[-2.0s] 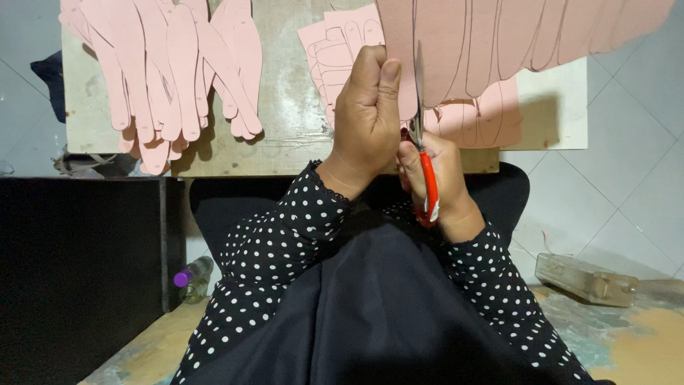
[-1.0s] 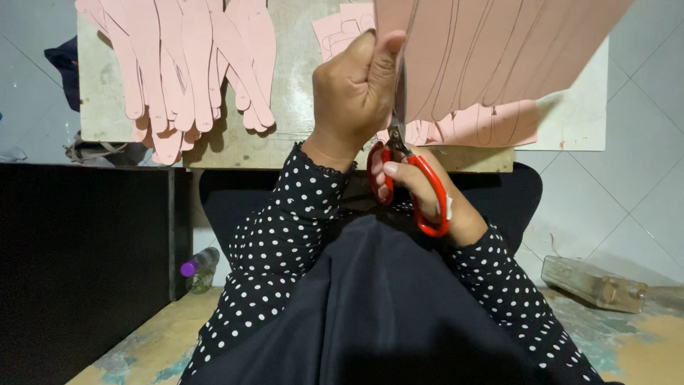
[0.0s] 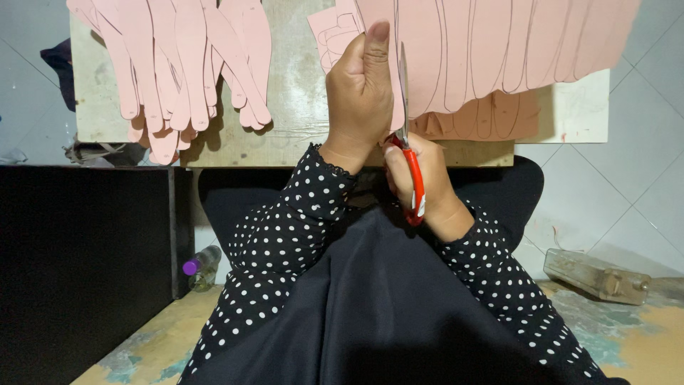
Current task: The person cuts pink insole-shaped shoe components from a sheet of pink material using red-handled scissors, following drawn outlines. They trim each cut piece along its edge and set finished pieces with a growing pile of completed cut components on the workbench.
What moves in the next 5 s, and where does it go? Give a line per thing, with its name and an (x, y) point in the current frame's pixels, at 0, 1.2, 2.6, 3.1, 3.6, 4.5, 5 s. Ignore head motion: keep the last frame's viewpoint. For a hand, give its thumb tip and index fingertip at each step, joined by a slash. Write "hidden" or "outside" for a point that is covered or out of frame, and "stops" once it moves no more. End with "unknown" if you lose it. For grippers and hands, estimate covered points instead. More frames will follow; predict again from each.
red-handled scissors: (404, 139) (413, 137) (410, 131) (409, 131) (415, 130) (398, 134) (404, 141)
pink sheet with drawn outlines: (502, 45) (498, 55) (474, 86) (473, 90) (479, 86) (479, 71) (500, 80)
left hand: (382, 37)/(390, 72) (392, 50)/(404, 80) unknown
right hand: (391, 149)/(385, 160) (399, 144)/(394, 157) (394, 136)/(392, 156) (393, 135)/(391, 155) (397, 133)/(392, 153) (386, 161)/(375, 164) (384, 147)/(374, 153)

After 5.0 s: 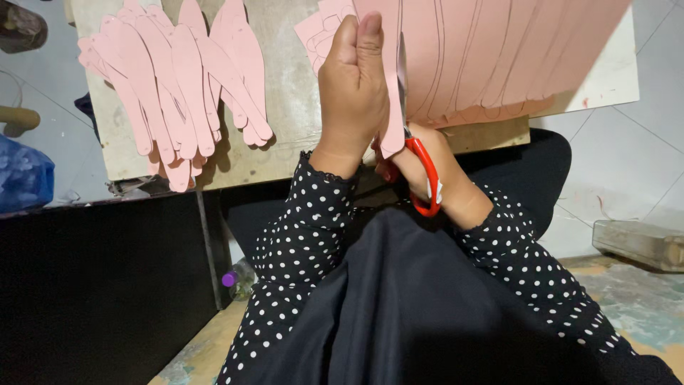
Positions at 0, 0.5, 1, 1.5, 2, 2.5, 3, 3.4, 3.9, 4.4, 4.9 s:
red-handled scissors: (408, 134) (409, 132) (412, 128) (426, 131) (428, 132) (435, 122) (433, 132) (425, 178) (417, 79) (418, 73) (430, 122)
pink sheet with drawn outlines: (497, 56) (487, 48) (514, 42) (520, 33) (514, 27) (523, 31) (508, 32) (486, 33) (488, 40) (493, 40) (518, 36)
left hand: (376, 25)/(378, 48) (367, 30)/(375, 55) (366, 30)/(382, 55) (376, 38)/(388, 59) (377, 37)/(389, 59) (400, 48)/(407, 67) (394, 47)/(405, 71) (361, 18)/(370, 16) (379, 36)/(386, 47) (384, 38)/(393, 53) (388, 39)/(396, 50)
right hand: (388, 143)/(380, 150) (391, 154)/(382, 157) (390, 145)/(386, 151) (403, 139)/(401, 147) (407, 135)/(407, 145) (402, 127)/(402, 121) (405, 127)/(404, 124) (394, 132)/(391, 135) (399, 133)/(402, 145) (403, 131)/(400, 136) (405, 124)/(406, 131)

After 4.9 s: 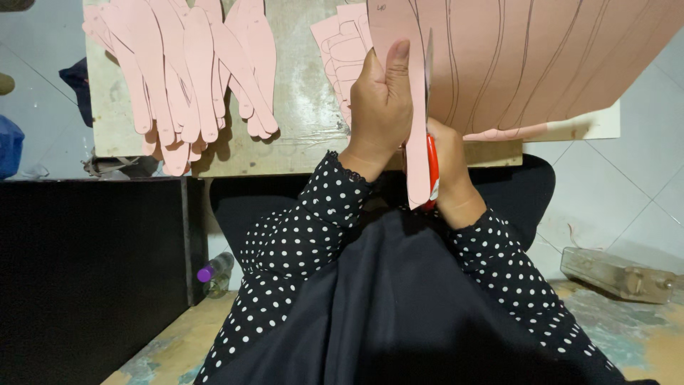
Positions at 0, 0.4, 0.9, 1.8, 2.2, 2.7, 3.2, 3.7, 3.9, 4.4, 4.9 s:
red-handled scissors: (430, 135) (426, 128) (427, 129) (422, 121) (417, 127) (418, 120) (422, 116) (423, 110) (426, 101) (416, 93) (416, 72)
pink sheet with drawn outlines: (524, 64) (530, 64) (533, 66) (520, 61) (522, 71) (519, 77) (531, 86) (538, 93) (538, 99) (523, 102) (485, 110)
pink insole-shaped piece: hidden hidden hidden (408, 109) (400, 121) (400, 123) (401, 125) (399, 130) (400, 130) (389, 127) (383, 131)
left hand: (404, 50)/(408, 62) (408, 54)/(409, 70) (410, 58)/(415, 65) (398, 50)/(400, 56) (392, 40)/(396, 46) (398, 42)/(399, 47) (404, 46)/(406, 50) (403, 46)/(405, 55) (403, 49)/(405, 54) (396, 45)/(395, 57) (392, 58)/(399, 67)
right hand: (406, 134)/(406, 142) (408, 134)/(407, 137) (407, 133)/(407, 141) (403, 126)/(398, 134) (399, 131)/(397, 132) (406, 130)/(400, 139) (409, 122)/(401, 132) (411, 118)/(406, 134) (411, 112)/(406, 126) (404, 105)/(403, 127) (414, 80)/(413, 109)

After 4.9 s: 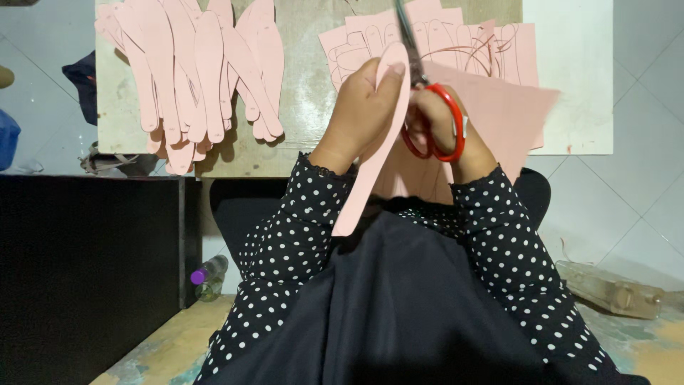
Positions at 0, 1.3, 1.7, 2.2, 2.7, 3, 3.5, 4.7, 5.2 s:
red-handled scissors: (420, 83) (429, 114) (431, 118) (430, 121) (427, 121) (426, 120) (423, 121) (437, 122) (435, 126)
pink sheet with drawn outlines: (486, 123) (470, 139) stops
pink insole-shaped piece: (386, 139) (384, 30) (387, 34) (389, 38) (384, 38) (381, 35) (378, 36) (381, 84) (384, 91)
left hand: (397, 69)/(404, 78) (405, 59)/(406, 59) (406, 62)/(404, 64) (407, 64)/(406, 67) (404, 64)/(405, 64) (401, 60)/(401, 61) (397, 58)/(399, 64) (360, 47)/(384, 52) (364, 51)/(384, 60)
right hand: (417, 91)/(416, 119) (399, 135)/(399, 130) (403, 142)/(405, 133) (402, 142)/(408, 133) (407, 136)/(407, 138) (409, 135)/(410, 146) (408, 136)/(408, 151) (405, 145)/(410, 147) (404, 154)/(404, 155)

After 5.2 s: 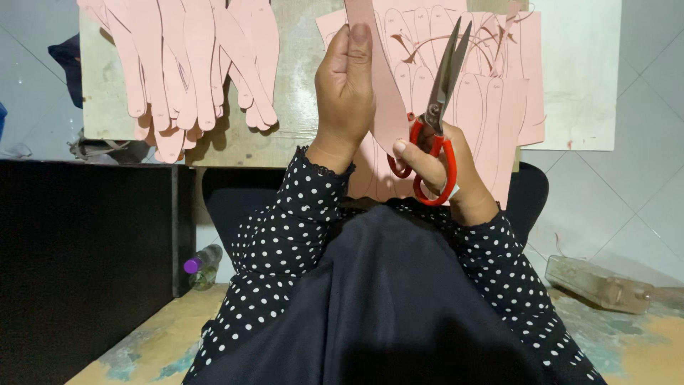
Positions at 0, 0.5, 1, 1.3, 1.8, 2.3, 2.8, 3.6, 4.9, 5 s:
red-handled scissors: (435, 118) (414, 136) (414, 134) (417, 136) (416, 134) (416, 135) (415, 135) (418, 137) (432, 152) (437, 154)
pink insole-shaped piece: (383, 80) (392, 80) (399, 81) (399, 82) (400, 82) (395, 81) (395, 83) (399, 86) (412, 95) (415, 98)
left hand: (362, 36)/(383, 47) (382, 42)/(386, 49) (391, 52)/(391, 45) (390, 51)/(391, 42) (388, 52)/(386, 37) (383, 53)/(384, 34) (382, 55)/(380, 35) (387, 58)/(390, 50) (400, 72)/(407, 66) (403, 75)/(409, 71)
right hand: (402, 146)/(402, 147) (398, 158)/(392, 145) (392, 148)/(392, 155) (392, 148)/(392, 157) (397, 145)/(396, 160) (395, 149)/(397, 157) (398, 148)/(400, 166) (398, 138)/(399, 161) (400, 140)/(400, 150) (403, 137)/(402, 148)

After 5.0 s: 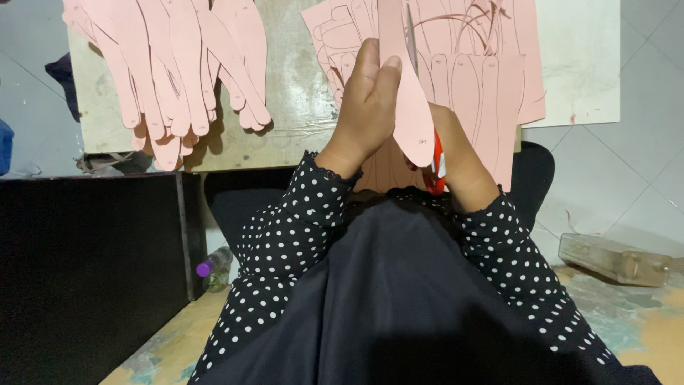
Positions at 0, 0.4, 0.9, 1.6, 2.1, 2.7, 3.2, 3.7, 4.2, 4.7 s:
red-handled scissors: (436, 139) (433, 139) (432, 160) (395, 70) (454, 81) (419, 106) stops
pink insole-shaped piece: (408, 83) (406, 81) (409, 85) (391, 101) (400, 103) (386, 140) (390, 149) (397, 161) stops
left hand: (394, 62)/(400, 57) (394, 64)/(398, 68) (398, 71)/(399, 80) (370, 47)/(377, 63) (386, 57)/(398, 71) (384, 52)/(397, 49) (398, 64)/(400, 47) (399, 68)/(412, 66) (402, 69)/(416, 81) (402, 67)/(409, 79)
right hand: (400, 125)/(399, 136) (402, 122)/(402, 137) (404, 114)/(398, 129) (390, 141)/(390, 145) (426, 99)/(410, 115) (398, 130)/(396, 126) (402, 130)/(398, 126) (406, 120)/(395, 118) stops

